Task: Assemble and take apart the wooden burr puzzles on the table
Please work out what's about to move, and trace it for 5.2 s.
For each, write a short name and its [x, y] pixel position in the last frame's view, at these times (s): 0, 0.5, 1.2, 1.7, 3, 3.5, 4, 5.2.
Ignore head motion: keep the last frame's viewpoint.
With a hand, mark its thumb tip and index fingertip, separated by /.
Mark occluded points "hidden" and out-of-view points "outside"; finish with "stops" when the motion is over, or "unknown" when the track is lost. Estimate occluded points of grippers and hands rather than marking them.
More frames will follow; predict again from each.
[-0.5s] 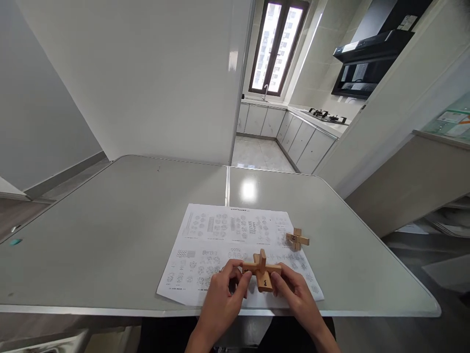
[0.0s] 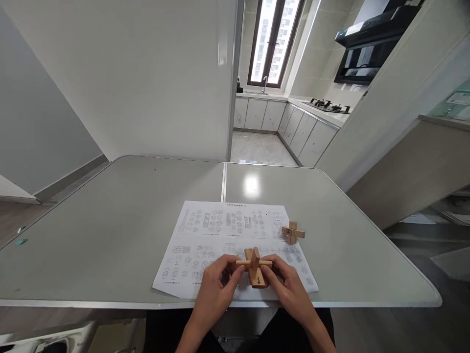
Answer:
flat notched wooden puzzle piece: [256, 275] [257, 279] [256, 282] [265, 287] [229, 274] [237, 291] [247, 308] [241, 259]
flat notched wooden puzzle piece: [255, 262] [255, 266] [252, 265] [268, 279] [254, 268] [265, 262] stops
flat slotted wooden puzzle piece: [254, 263] [253, 268] [250, 266] [262, 275] [224, 264] [232, 280] [236, 274] [271, 254]
left hand: [244, 265]/[245, 268] [259, 296]/[246, 246] [257, 300]/[241, 247] [264, 312]/[257, 257] [228, 293]/[216, 250] [237, 316]/[223, 259] [251, 345]/[225, 262] [239, 259]/[233, 279]
right hand: [262, 266]/[258, 271] [264, 269]/[255, 270] [264, 264]/[257, 262] [271, 283]/[254, 251] [251, 281]/[245, 253] [253, 285]/[240, 275] [253, 271]/[246, 273] [277, 261]/[277, 269]

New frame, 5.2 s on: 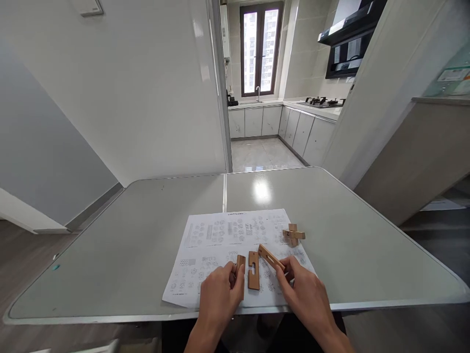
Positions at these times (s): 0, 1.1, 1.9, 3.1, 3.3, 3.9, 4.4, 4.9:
flat notched wooden puzzle piece: [240, 267] hidden [205, 218] hidden hidden hidden [184, 234] [184, 234]
flat notched wooden puzzle piece: [253, 270] [259, 256] [209, 221] hidden hidden hidden [191, 228] [191, 228]
flat slotted wooden puzzle piece: [271, 259] [267, 258] [214, 223] [196, 224] [194, 225] [190, 224] stops
small light wooden burr puzzle: [294, 234] [294, 234] [294, 234] [294, 234] [294, 234] [287, 234] [239, 236] [227, 240]
left hand: [240, 267]/[236, 287] [268, 270]/[265, 247] [217, 222]/[209, 215] [206, 221]/[198, 215] [206, 221]/[197, 214] [209, 220]/[205, 212] [236, 246]/[235, 222] [227, 247]/[239, 240]
right hand: [277, 266]/[280, 274] [276, 270]/[268, 271] [273, 273]/[268, 275] [269, 272]/[266, 275] [280, 263]/[277, 265] [290, 232]/[294, 235] [250, 238]/[247, 238] [239, 238]/[232, 236]

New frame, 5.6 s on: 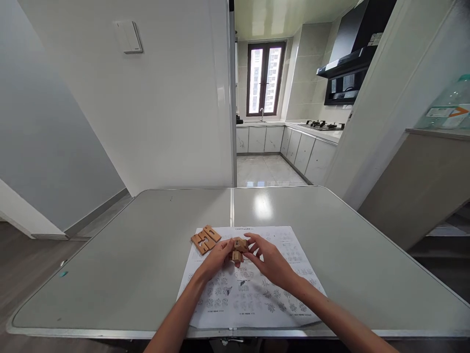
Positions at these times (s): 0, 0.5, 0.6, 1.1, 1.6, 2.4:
small light wooden burr puzzle: [238, 250] [223, 239] [225, 239] [230, 240] [235, 243] [231, 251]
left hand: [235, 239]/[244, 253] [221, 226]/[224, 241] [223, 227]/[224, 241] [229, 230]/[232, 237] [228, 231]/[229, 226] [226, 255]/[219, 242]
right hand: [247, 253]/[243, 238] [246, 254]/[243, 243] [244, 255]/[241, 246] [236, 245]/[236, 240] [242, 238]/[243, 242] [243, 252]/[243, 254]

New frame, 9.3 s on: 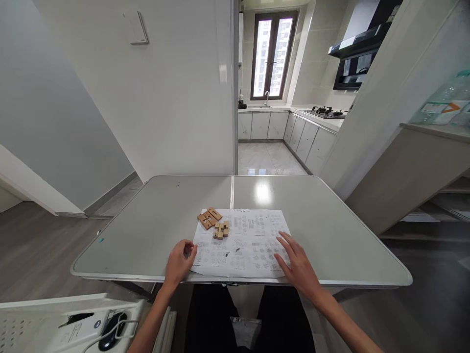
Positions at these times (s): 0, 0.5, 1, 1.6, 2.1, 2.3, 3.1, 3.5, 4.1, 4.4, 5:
flat notched wooden puzzle piece: [204, 222] [204, 222] hidden hidden hidden [200, 240] [199, 247] [198, 246] [218, 257] [237, 259] [233, 248]
flat notched wooden puzzle piece: [210, 218] [210, 218] [212, 217] [209, 219] [202, 232] [202, 237] [201, 243] [201, 243] [221, 254] [241, 257] [251, 238]
flat slotted wooden puzzle piece: [215, 214] [215, 214] [218, 214] [212, 216] [205, 228] [204, 234] [205, 241] [205, 241] [226, 253] [245, 256] [256, 236]
left hand: [196, 246]/[194, 248] [212, 249]/[203, 224] [218, 231]/[216, 209] [218, 230]/[213, 212] [206, 234]/[204, 223] [205, 241]/[204, 230] [210, 247]/[202, 231] [210, 246]/[202, 232] [227, 261]/[224, 238] [247, 270]/[246, 242] [260, 248]/[259, 228]
right hand: [278, 255]/[276, 238] [266, 256]/[265, 235] [264, 258]/[264, 236] stops

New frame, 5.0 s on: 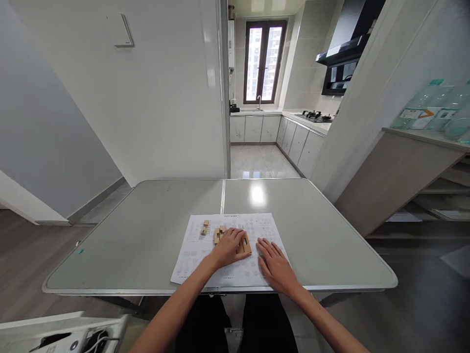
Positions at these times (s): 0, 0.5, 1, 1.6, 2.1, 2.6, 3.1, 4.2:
flat notched wooden puzzle piece: [223, 257] [220, 248] [233, 259] [229, 259] [229, 250] [230, 250] [225, 252] [238, 307]
flat notched wooden puzzle piece: [242, 245] [224, 246] [240, 258] stops
flat slotted wooden puzzle piece: [246, 243] [228, 245] [248, 258] [249, 258] [252, 253] [252, 253] [252, 252] [252, 300]
small light wooden burr puzzle: [218, 234] [196, 229] stops
left hand: [251, 256]/[250, 235] [231, 256]/[231, 234] [244, 276]/[240, 245] [229, 269]/[231, 244] [231, 261]/[231, 258] [237, 260]/[237, 256] [225, 255]/[221, 255] [229, 304]/[225, 323]
right hand: [261, 258]/[254, 242] [261, 258]/[254, 244] [251, 273]/[248, 245] [249, 270]/[252, 244] [251, 265]/[255, 241] [251, 264]/[255, 241] [252, 264]/[255, 241] [257, 330]/[247, 286]

